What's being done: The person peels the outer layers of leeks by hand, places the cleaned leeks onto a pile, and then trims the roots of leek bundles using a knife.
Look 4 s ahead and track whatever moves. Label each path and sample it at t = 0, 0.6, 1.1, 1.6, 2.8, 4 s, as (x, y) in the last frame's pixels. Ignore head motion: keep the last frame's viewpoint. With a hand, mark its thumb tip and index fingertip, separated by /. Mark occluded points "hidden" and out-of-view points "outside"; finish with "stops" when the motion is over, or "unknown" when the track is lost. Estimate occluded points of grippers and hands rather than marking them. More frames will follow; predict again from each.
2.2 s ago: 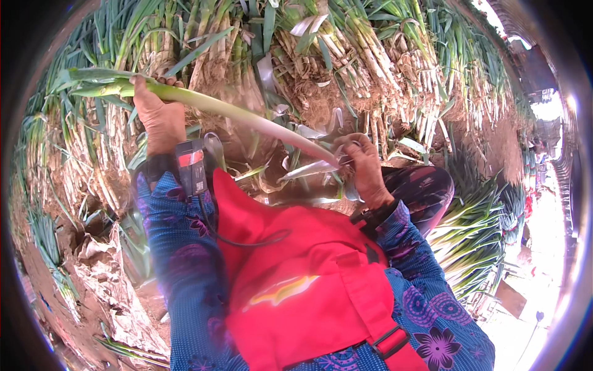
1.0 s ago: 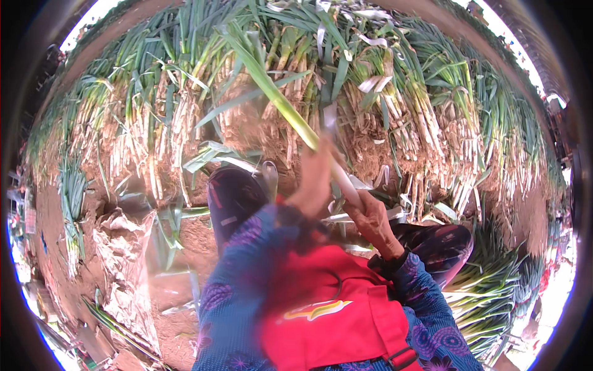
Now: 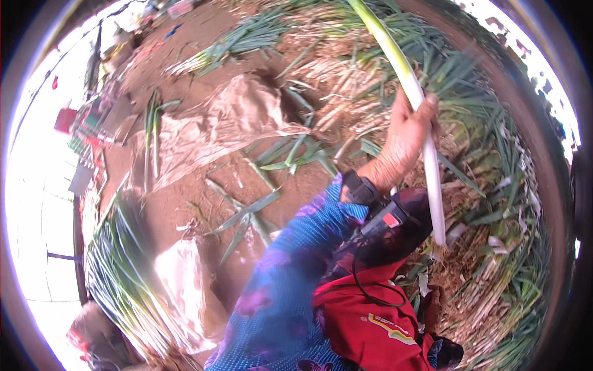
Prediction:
peeled leek: (409, 82) (175, 87) (137, 145) hidden hidden hidden
long knife with wooden handle: hidden hidden hidden hidden (382, 354) (508, 286)
left hand: (434, 97)/(427, 100) (187, 96)/(177, 98) (315, 144)/(306, 130) (433, 167)/(444, 157) (425, 188)/(425, 181) (452, 196)/(450, 193)
right hand: (435, 288)/(430, 289) (436, 297)/(439, 296) (462, 297)/(465, 293) outside (365, 339)/(359, 341) (491, 314)/(485, 303)

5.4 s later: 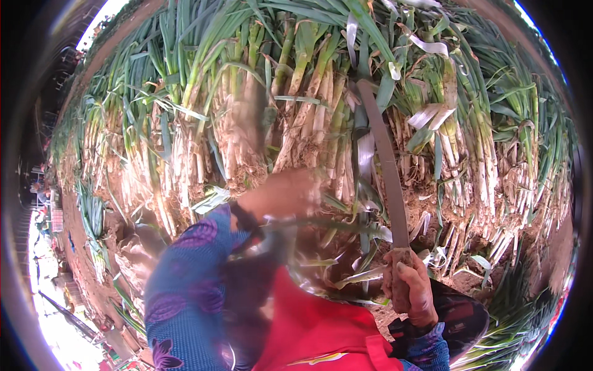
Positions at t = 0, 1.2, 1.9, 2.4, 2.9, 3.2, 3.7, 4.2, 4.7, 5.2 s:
long knife with wooden handle: (394, 190) (386, 218) (437, 260) (476, 267) (515, 252) (499, 245) (503, 244) (507, 248) (508, 245) (501, 258)
long loose green leek leaf: (320, 224) (341, 250) stops
left hand: (306, 185)/(308, 174) (304, 181)/(302, 176) (372, 302)/(373, 299) (316, 273)/(310, 268) (375, 203)/(364, 201) (416, 178)/(423, 168) (415, 162)/(417, 151) (416, 154)/(413, 151) (420, 160)/(416, 159) (411, 157)/(402, 150)
right hand: (402, 264)/(390, 258) (391, 283)/(382, 278) (421, 299)/(415, 293) (456, 292)/(449, 284) (499, 284)/(491, 274) (497, 284)/(480, 277) (503, 289)/(483, 282) (506, 292)/(488, 285) (505, 289)/(492, 280) (503, 284)/(489, 275)

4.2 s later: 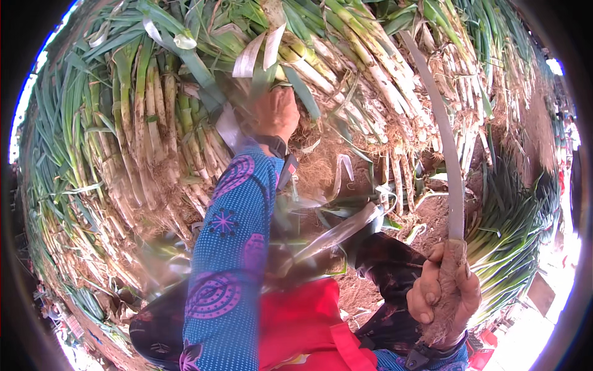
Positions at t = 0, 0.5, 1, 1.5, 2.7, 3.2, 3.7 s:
long knife with wooden handle: (454, 181) (455, 176) (445, 206) (464, 213) (480, 248) (493, 209) (486, 218)
left hand: (290, 101)/(287, 99) (298, 106)/(296, 105) (270, 113)/(260, 110) (275, 109)/(266, 110) (156, 271)/(148, 257) (330, 126)/(330, 128) (349, 128)/(333, 109)
right hand: (472, 258)/(436, 250) (471, 250)/(442, 240) (464, 245)/(431, 237) (482, 246)/(445, 235) (461, 270)/(448, 260) (490, 235)/(472, 226) (488, 251)/(468, 240)

